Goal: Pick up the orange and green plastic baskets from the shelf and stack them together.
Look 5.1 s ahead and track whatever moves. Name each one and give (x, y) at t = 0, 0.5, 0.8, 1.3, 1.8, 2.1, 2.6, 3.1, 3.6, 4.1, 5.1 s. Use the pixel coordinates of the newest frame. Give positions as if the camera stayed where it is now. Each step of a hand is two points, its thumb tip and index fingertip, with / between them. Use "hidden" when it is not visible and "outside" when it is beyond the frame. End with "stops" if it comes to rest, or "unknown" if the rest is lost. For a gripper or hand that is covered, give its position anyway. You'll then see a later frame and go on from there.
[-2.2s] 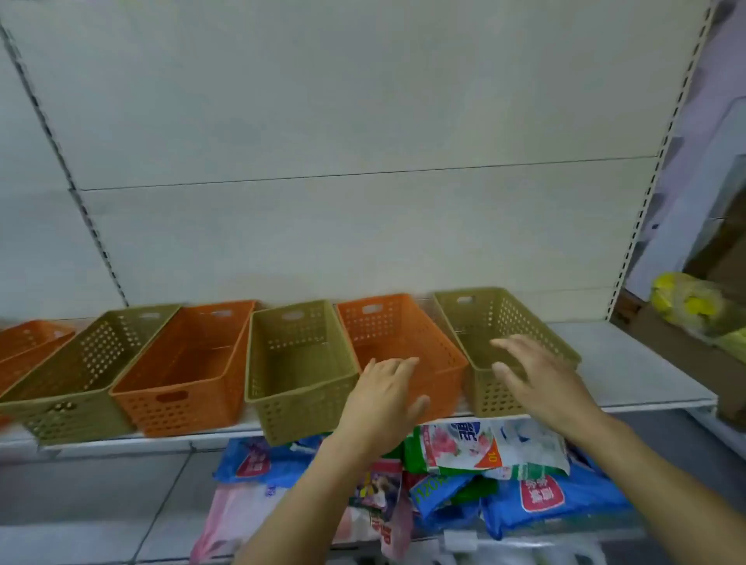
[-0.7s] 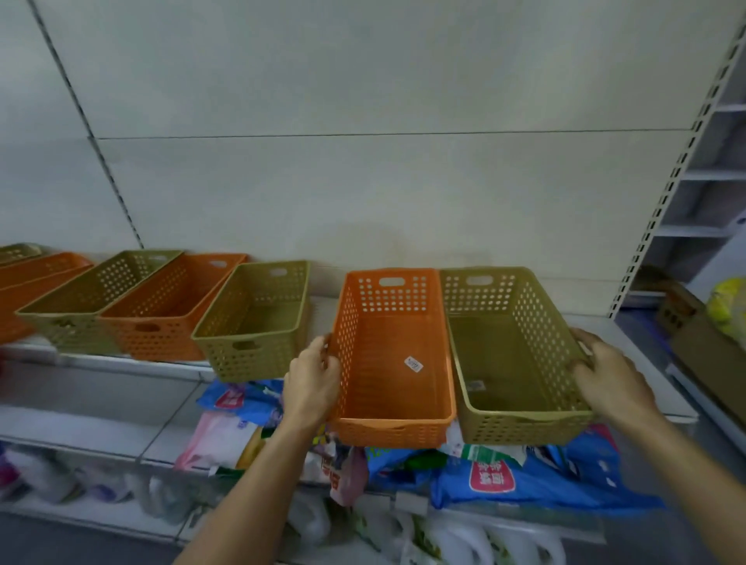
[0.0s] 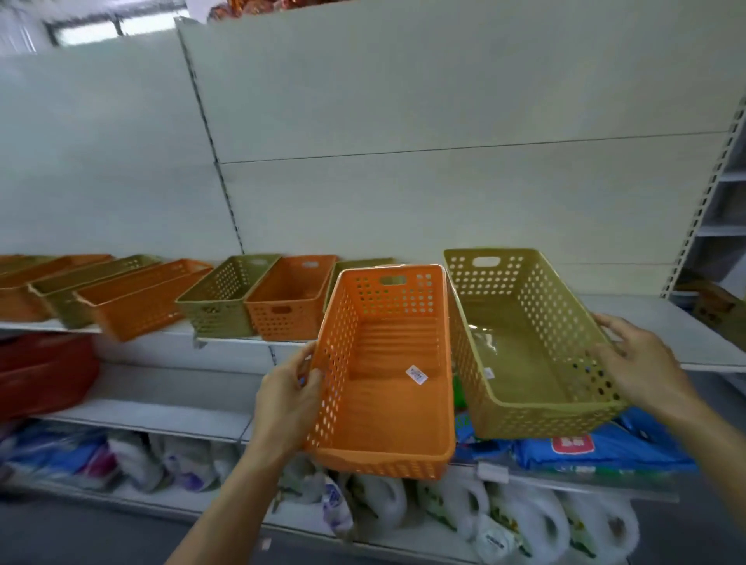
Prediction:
green perforated plastic basket: (527, 344) (398, 285) (377, 251) (378, 287) (388, 290) stops
orange perforated plastic basket: (385, 367) (245, 313) (223, 271) (247, 239) (284, 249) (290, 273) (295, 282) stops
green perforated plastic basket: (225, 296) (225, 296) (225, 296) (225, 296) (225, 296) (225, 296) (263, 301) (241, 308) (221, 307) (238, 313) (267, 241)
orange perforated plastic basket: (146, 298) (146, 298) (146, 298) (146, 298) (146, 298) (146, 298) (159, 302) (153, 308) (170, 319) (177, 325) (183, 278)
left hand: (317, 371)/(326, 339) (172, 324)/(174, 296) (160, 275)/(159, 253) (192, 237)/(189, 223) (234, 244)/(242, 237) (240, 267)/(250, 258) (120, 299)/(125, 302) (135, 292)/(130, 303) (113, 285)/(115, 272) (91, 300)/(107, 292) (73, 278)/(79, 254)
right hand: (588, 341)/(583, 317) (443, 281)/(440, 255) (410, 249)/(412, 228) (386, 265)/(392, 253) (283, 287)/(280, 280) (268, 284)/(277, 282) (188, 310)/(192, 295) (157, 309)/(164, 314) (152, 289)/(172, 298) (222, 291)/(229, 290) (272, 225)/(273, 213)

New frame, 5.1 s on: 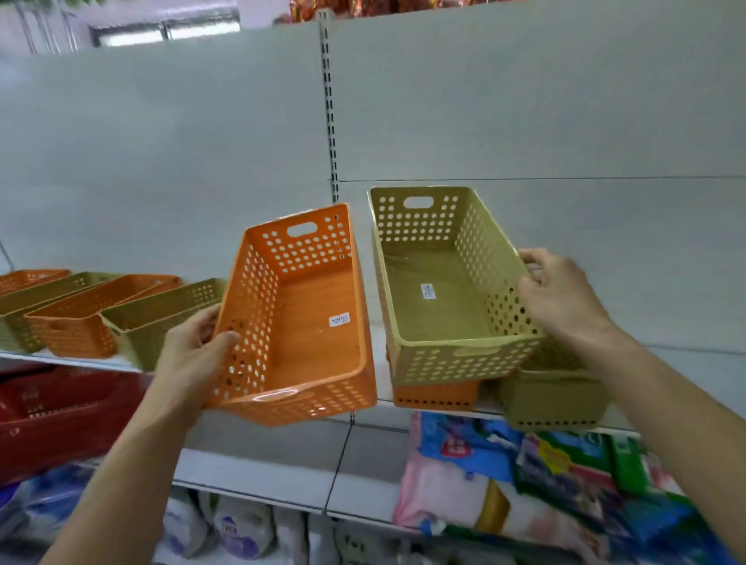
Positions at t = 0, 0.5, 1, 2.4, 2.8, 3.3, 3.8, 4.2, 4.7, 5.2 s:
green perforated plastic basket: (449, 285) (601, 278) (567, 287) (523, 319) stops
orange perforated plastic basket: (297, 317) (433, 256) (439, 299) (419, 308) stops
green perforated plastic basket: (157, 320) (157, 320) (157, 320) (157, 320) (157, 320) (157, 320) (171, 328) (166, 327) (150, 332) (200, 356)
orange perforated plastic basket: (87, 315) (87, 315) (87, 315) (87, 315) (87, 315) (87, 315) (106, 316) (136, 328) (159, 329) (233, 335)
left hand: (235, 336)/(237, 300) (384, 269)/(382, 251) (400, 291)/(396, 283) (246, 471)/(242, 446) (49, 435)/(72, 415) (57, 326)/(64, 311) (92, 320)/(106, 330) (52, 318)/(68, 309) (42, 328)/(68, 313) (94, 338)/(109, 315)
right hand: (520, 275)/(507, 256) (688, 272)/(670, 252) (648, 282)/(635, 265) (293, 468)/(292, 433) (123, 423)/(132, 402) (150, 318)/(174, 314) (187, 315)/(198, 316) (185, 322)/(199, 312) (170, 343)/(185, 322) (228, 381)/(248, 343)

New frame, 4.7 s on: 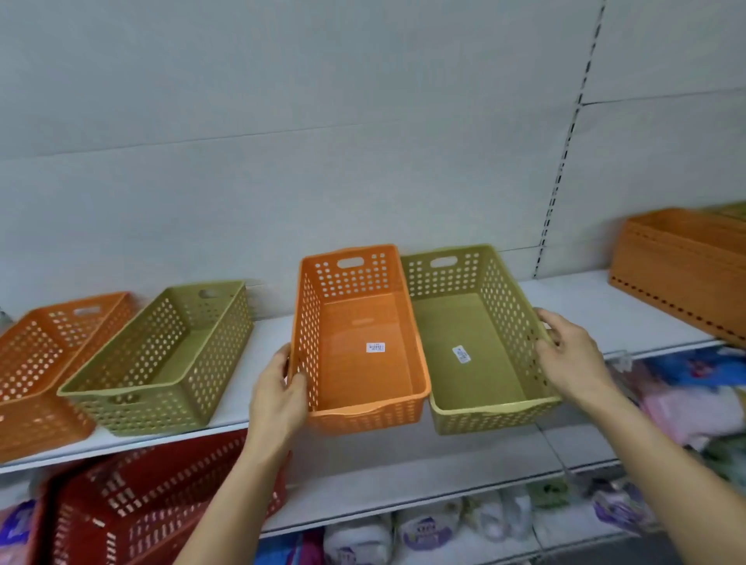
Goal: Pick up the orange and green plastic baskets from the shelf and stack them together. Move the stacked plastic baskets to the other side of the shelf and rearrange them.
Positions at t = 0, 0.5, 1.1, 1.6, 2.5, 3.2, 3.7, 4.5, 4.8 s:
green perforated plastic basket: (478, 338) (735, 338) outside outside outside outside stops
orange perforated plastic basket: (358, 338) (524, 319) outside outside (726, 232) outside stops
orange perforated plastic basket: (49, 370) (49, 370) (49, 370) (49, 370) (49, 370) (49, 370) (49, 370) (49, 370) (32, 365)
left hand: (300, 379)/(306, 347) (512, 364)/(524, 324) outside outside outside outside (681, 506)/(613, 482) (147, 404)/(125, 389) (89, 352)/(76, 362)
right hand: (540, 344)/(525, 312) outside outside outside outside outside (695, 480)/(640, 451) (246, 357)/(241, 343) (189, 333)/(211, 326)

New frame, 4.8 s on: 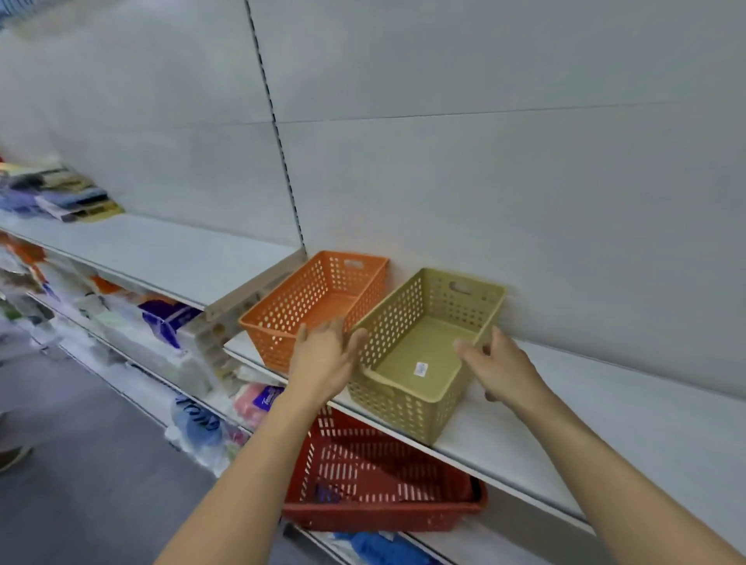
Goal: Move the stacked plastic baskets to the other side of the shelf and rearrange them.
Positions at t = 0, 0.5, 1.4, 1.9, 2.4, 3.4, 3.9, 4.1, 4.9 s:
green perforated plastic basket: (425, 350) (454, 359) (647, 449) hidden hidden hidden hidden hidden hidden
orange perforated plastic basket: (315, 305) (338, 331) (448, 374) outside hidden hidden hidden hidden hidden
left hand: (363, 324)/(346, 322) (306, 312)/(289, 293) (384, 379)/(388, 348) outside unknown
right hand: (454, 344)/(467, 337) (475, 336)/(486, 312) outside/(741, 399) unknown

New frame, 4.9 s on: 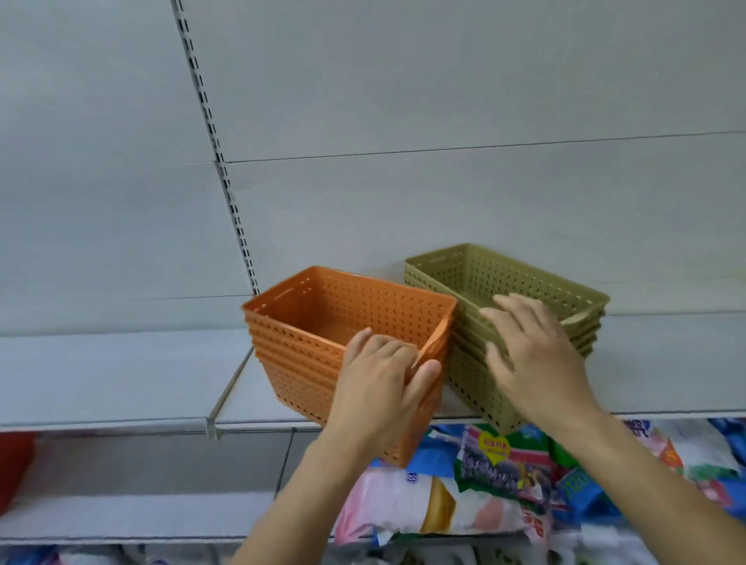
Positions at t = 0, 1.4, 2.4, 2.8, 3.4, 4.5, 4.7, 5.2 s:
green perforated plastic basket: (472, 353) hidden (422, 316) (451, 333) (709, 371) outside outside outside
orange perforated plastic basket: (309, 370) (351, 273) (457, 290) (470, 288) (722, 303) outside outside outside
green perforated plastic basket: (484, 394) (416, 364) (416, 364) (447, 360) (678, 401) outside outside outside
orange perforated plastic basket: (312, 398) (373, 313) (475, 309) (486, 308) hidden hidden hidden hidden
green perforated plastic basket: (472, 341) hidden (425, 308) (453, 322) (727, 356) outside outside outside
orange perforated plastic basket: (309, 358) (349, 255) (459, 277) (472, 276) (733, 287) outside outside outside
green perforated plastic basket: (472, 328) hidden (429, 300) (460, 315) (739, 346) outside outside outside
orange perforated plastic basket: (309, 345) (348, 236) (463, 259) (477, 259) (744, 268) outside outside outside
green perforated plastic basket: (501, 291) hidden (432, 293) (469, 309) (739, 326) outside outside outside
orange perforated plastic basket: (347, 312) (278, 181) (446, 209) (468, 208) outside outside outside outside
left hand: (435, 356)/(426, 358) (256, 215)/(257, 192) (416, 240)/(408, 213) (482, 300)/(436, 248) outside/(743, 226) outside outside/(737, 273) outside
right hand: (493, 344)/(487, 315) (359, 271)/(417, 225) (496, 279)/(558, 257) (530, 268)/(551, 252) outside outside outside outside

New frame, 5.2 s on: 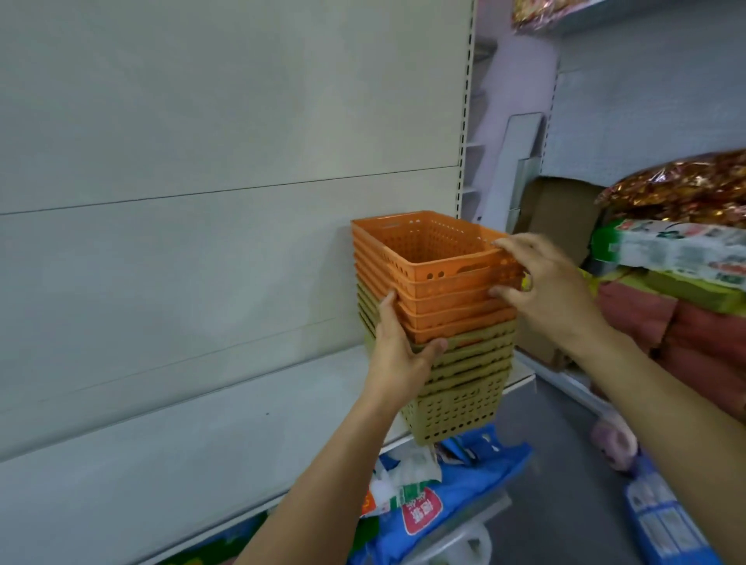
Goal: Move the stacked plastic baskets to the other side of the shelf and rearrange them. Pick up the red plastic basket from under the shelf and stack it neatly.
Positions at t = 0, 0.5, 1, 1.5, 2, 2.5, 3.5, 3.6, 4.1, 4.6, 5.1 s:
green perforated plastic basket: (457, 379) (477, 350) (448, 337) (448, 337) hidden hidden hidden hidden hidden hidden hidden
orange perforated plastic basket: (449, 328) (474, 302) (512, 305) (512, 305) hidden hidden hidden hidden hidden hidden hidden
green perforated plastic basket: (452, 411) (474, 381) (444, 370) (444, 370) hidden hidden hidden hidden hidden hidden hidden
green perforated plastic basket: (457, 367) (482, 335) (521, 340) (521, 340) hidden hidden hidden hidden hidden hidden hidden
orange perforated plastic basket: (449, 316) (475, 289) (510, 291) (510, 291) hidden hidden hidden hidden hidden hidden hidden
green perforated plastic basket: (459, 354) (485, 323) (519, 329) (519, 329) hidden hidden hidden hidden hidden hidden hidden
orange perforated plastic basket: (446, 297) (473, 272) (508, 275) (508, 275) hidden hidden hidden hidden hidden hidden hidden
green perforated plastic basket: (462, 340) (487, 312) (517, 317) (517, 317) hidden hidden hidden hidden hidden hidden hidden
orange perforated plastic basket: (431, 247) (461, 229) (499, 238) hidden hidden hidden hidden hidden hidden hidden hidden
left hand: (450, 340)/(397, 287) (473, 311)/(425, 265) (458, 417)/(410, 377) outside unknown
right hand: (490, 290)/(496, 240) (509, 268)/(519, 216) (499, 397)/(485, 356) outside unknown

